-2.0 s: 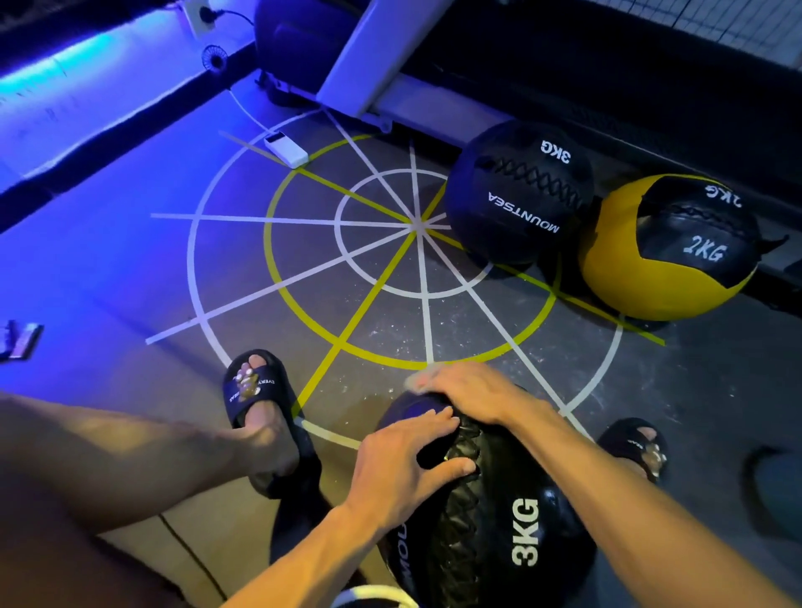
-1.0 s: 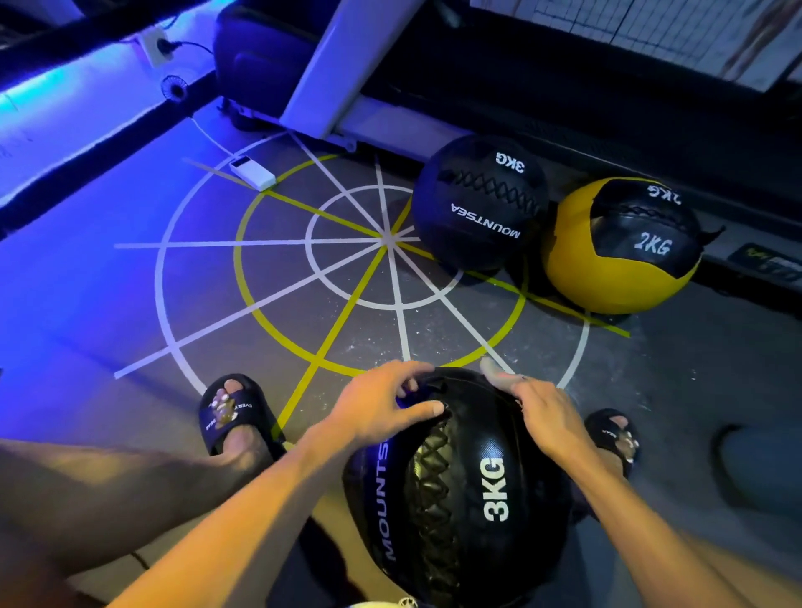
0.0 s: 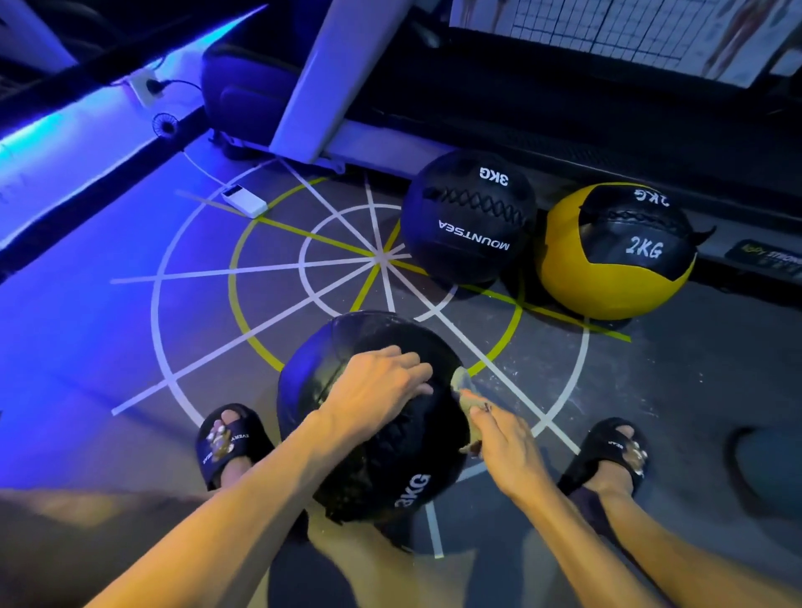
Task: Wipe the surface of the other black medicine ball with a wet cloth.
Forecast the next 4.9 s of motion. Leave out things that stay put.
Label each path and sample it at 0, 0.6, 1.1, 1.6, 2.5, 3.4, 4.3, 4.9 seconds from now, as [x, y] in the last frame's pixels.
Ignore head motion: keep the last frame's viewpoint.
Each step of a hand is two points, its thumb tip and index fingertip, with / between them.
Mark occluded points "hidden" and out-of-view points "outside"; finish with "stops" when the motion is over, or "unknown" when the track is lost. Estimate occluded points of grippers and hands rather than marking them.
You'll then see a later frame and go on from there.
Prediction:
black 3KG medicine ball: [373, 416] [378, 415] [381, 415] [382, 422] [413, 435] [431, 446] [465, 444] [407, 446]
small grey wet cloth: [465, 395] [469, 375] [372, 331] [431, 336] [452, 333] [466, 338] [507, 347] [492, 386]
left hand: [432, 383]/[413, 382] [379, 412]/[365, 367] [385, 433]/[366, 388] [377, 450]/[364, 392] [402, 463]/[413, 419] [413, 461]/[424, 427] [391, 456]/[381, 473] [348, 426]/[330, 420]
right hand: [477, 405]/[455, 389] [465, 380]/[468, 354] [378, 343]/[367, 334] [440, 348]/[428, 330] [457, 337]/[446, 335] [474, 341]/[469, 342] [514, 365]/[496, 336] [491, 410]/[494, 372]

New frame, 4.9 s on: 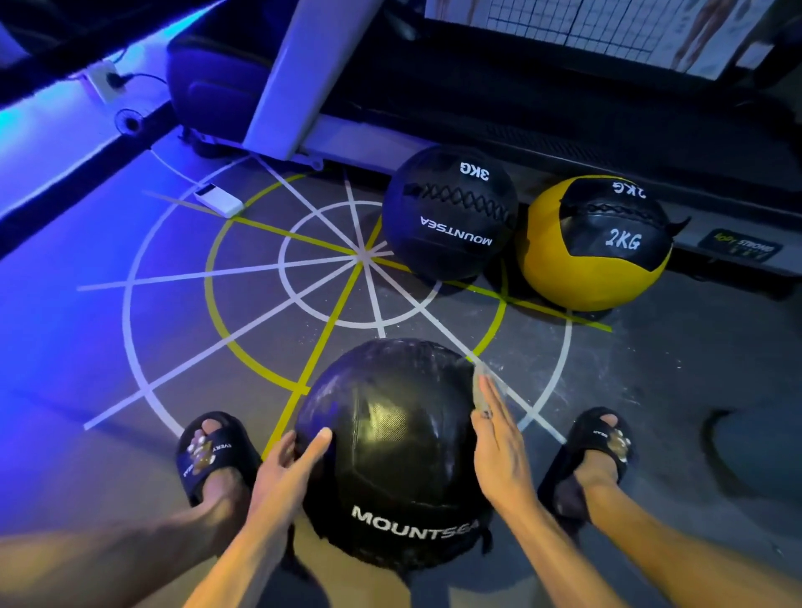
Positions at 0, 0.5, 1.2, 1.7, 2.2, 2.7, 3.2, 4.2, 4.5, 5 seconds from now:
black 3KG medicine ball: [396, 451] [427, 456] [434, 461] [443, 461] [443, 466] [444, 467] [390, 454] [392, 454] [396, 458] [406, 464]
small grey wet cloth: [480, 386] [457, 368] [452, 362] [408, 373] [425, 371] [539, 399] [499, 437] [481, 394] [395, 354] [383, 363]
left hand: [334, 435]/[315, 428] [384, 438]/[330, 405] [397, 454]/[339, 416] [417, 455]/[360, 411] [425, 457]/[370, 405] [371, 442]/[342, 458] [351, 430]/[303, 401] [369, 438]/[309, 403] [384, 453]/[321, 410] [410, 466]/[350, 413]
right hand: [479, 411]/[481, 372] [441, 392]/[433, 359] [460, 385]/[448, 354] [413, 409]/[397, 369] [438, 400]/[419, 367] [546, 415]/[536, 388] [498, 437]/[480, 440] [484, 411]/[483, 381] [374, 379]/[373, 344] [384, 385]/[364, 362]

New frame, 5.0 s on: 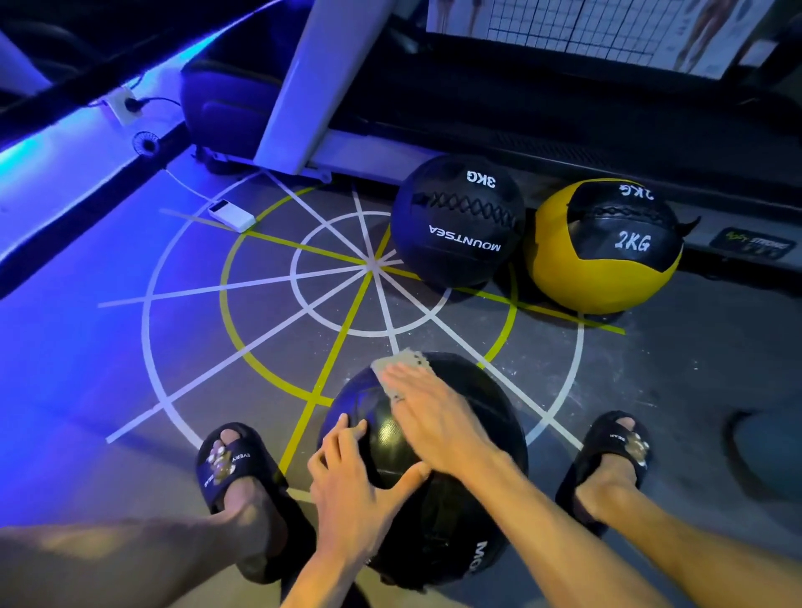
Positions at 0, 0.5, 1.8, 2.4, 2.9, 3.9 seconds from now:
black 3KG medicine ball: [424, 468] [455, 473] [427, 460] [401, 458] [409, 463] [417, 465]
small grey wet cloth: [399, 369] [448, 363] [530, 394] [474, 383] [454, 375] [418, 378]
left hand: [429, 469]/[366, 419] [450, 472]/[432, 423] [346, 432]/[350, 437] [385, 447]/[313, 409] [406, 455]/[325, 417] [415, 461]/[343, 415]
right hand: [400, 390]/[379, 368] [453, 385]/[439, 366] [543, 422]/[529, 388] [460, 400]/[460, 379] [437, 409]/[442, 377] [393, 422]/[391, 378]

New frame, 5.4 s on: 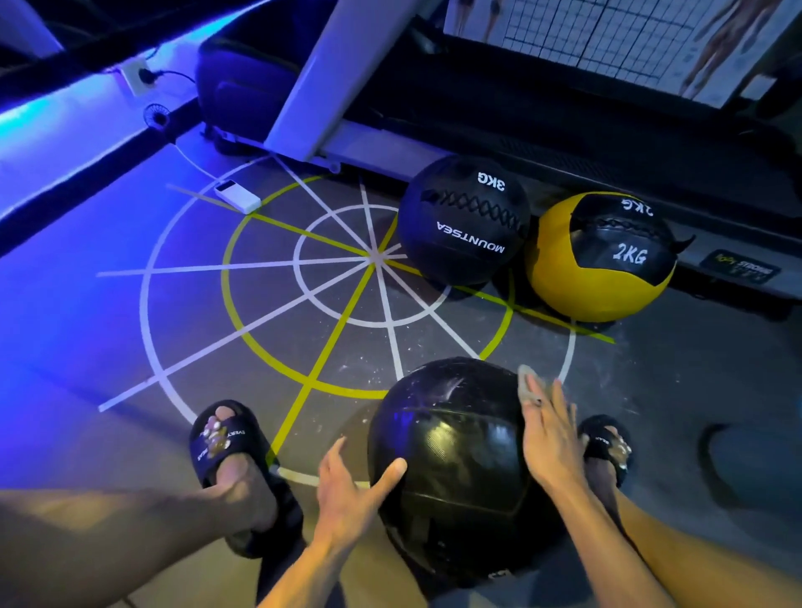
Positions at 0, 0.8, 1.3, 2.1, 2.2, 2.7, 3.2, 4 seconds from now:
black 3KG medicine ball: [469, 471] [373, 467] [367, 466] [369, 456] [369, 453] [378, 460] [372, 464] [379, 466]
small grey wet cloth: [526, 384] [475, 433] [463, 426] [460, 409] [439, 381] [429, 372] [418, 362] [398, 352]
left hand: [403, 455]/[345, 441] [346, 431]/[289, 397] [358, 434]/[303, 381] [366, 438]/[313, 387] [368, 433]/[317, 384] [386, 454]/[342, 400] [384, 465]/[342, 406] [365, 458]/[347, 414]
right hand: [528, 398]/[525, 371] [474, 441]/[471, 418] [459, 438]/[460, 425] [460, 419]/[460, 404] [429, 401]/[433, 374] [409, 388]/[412, 357] [406, 366]/[400, 364] [401, 357]/[393, 349]

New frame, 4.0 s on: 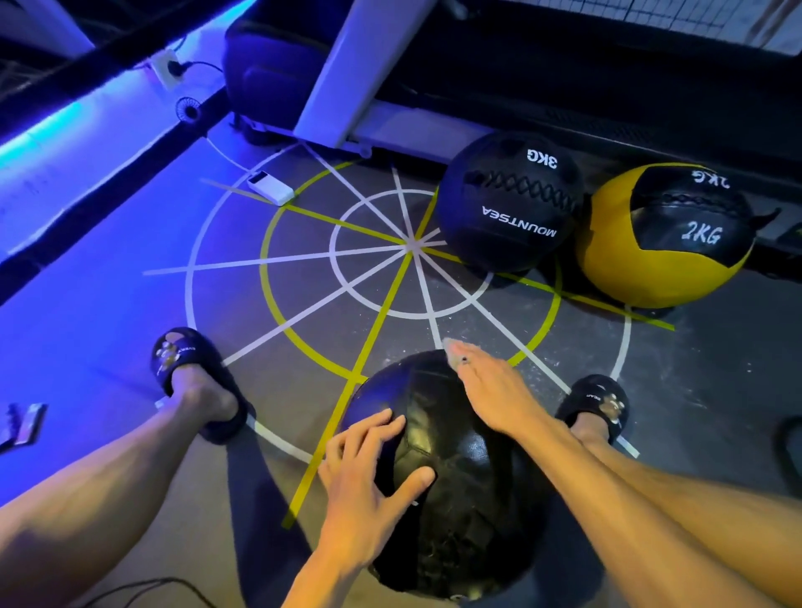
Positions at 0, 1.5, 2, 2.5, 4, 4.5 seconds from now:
black 3KG medicine ball: [445, 474] [283, 462] [288, 455] [316, 454] [366, 466] [369, 464]
small grey wet cloth: [455, 351] [364, 370] [311, 340] [297, 355] [400, 346] [369, 344]
left hand: [434, 469]/[408, 420] [216, 440]/[194, 437] [268, 438]/[198, 437] [336, 441]/[250, 403] [342, 421]/[318, 391] [351, 437]/[327, 407]
right hand: [460, 356]/[448, 347] [370, 372]/[362, 363] [303, 349]/[298, 350] [299, 377]/[286, 375] [402, 354]/[386, 349] [374, 344]/[365, 345]

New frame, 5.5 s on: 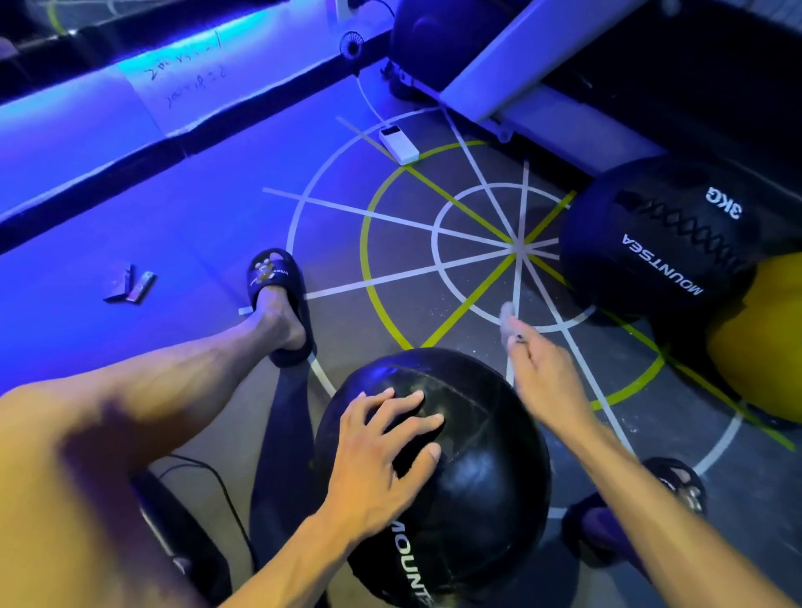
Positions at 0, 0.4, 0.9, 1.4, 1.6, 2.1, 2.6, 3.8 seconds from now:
black 3KG medicine ball: [434, 479] [441, 491] [435, 495] [447, 530] [455, 519] [456, 508] [461, 508] [460, 515]
small grey wet cloth: [508, 323] [452, 350] [515, 384] [446, 390] [477, 376] [413, 382] [444, 375] [541, 407]
left hand: [435, 443]/[440, 419] [422, 453]/[438, 443] [418, 469]/[429, 445] [446, 516]/[446, 454] [457, 516]/[462, 456] [464, 513]/[474, 461] [441, 503]/[447, 456] [378, 441]/[364, 442]
right hand: [514, 335]/[506, 307] [470, 360]/[443, 340] [530, 402]/[504, 376] [452, 429]/[428, 392] [486, 379]/[463, 367] [412, 397]/[407, 404] [448, 379]/[433, 384] [553, 425]/[531, 405]

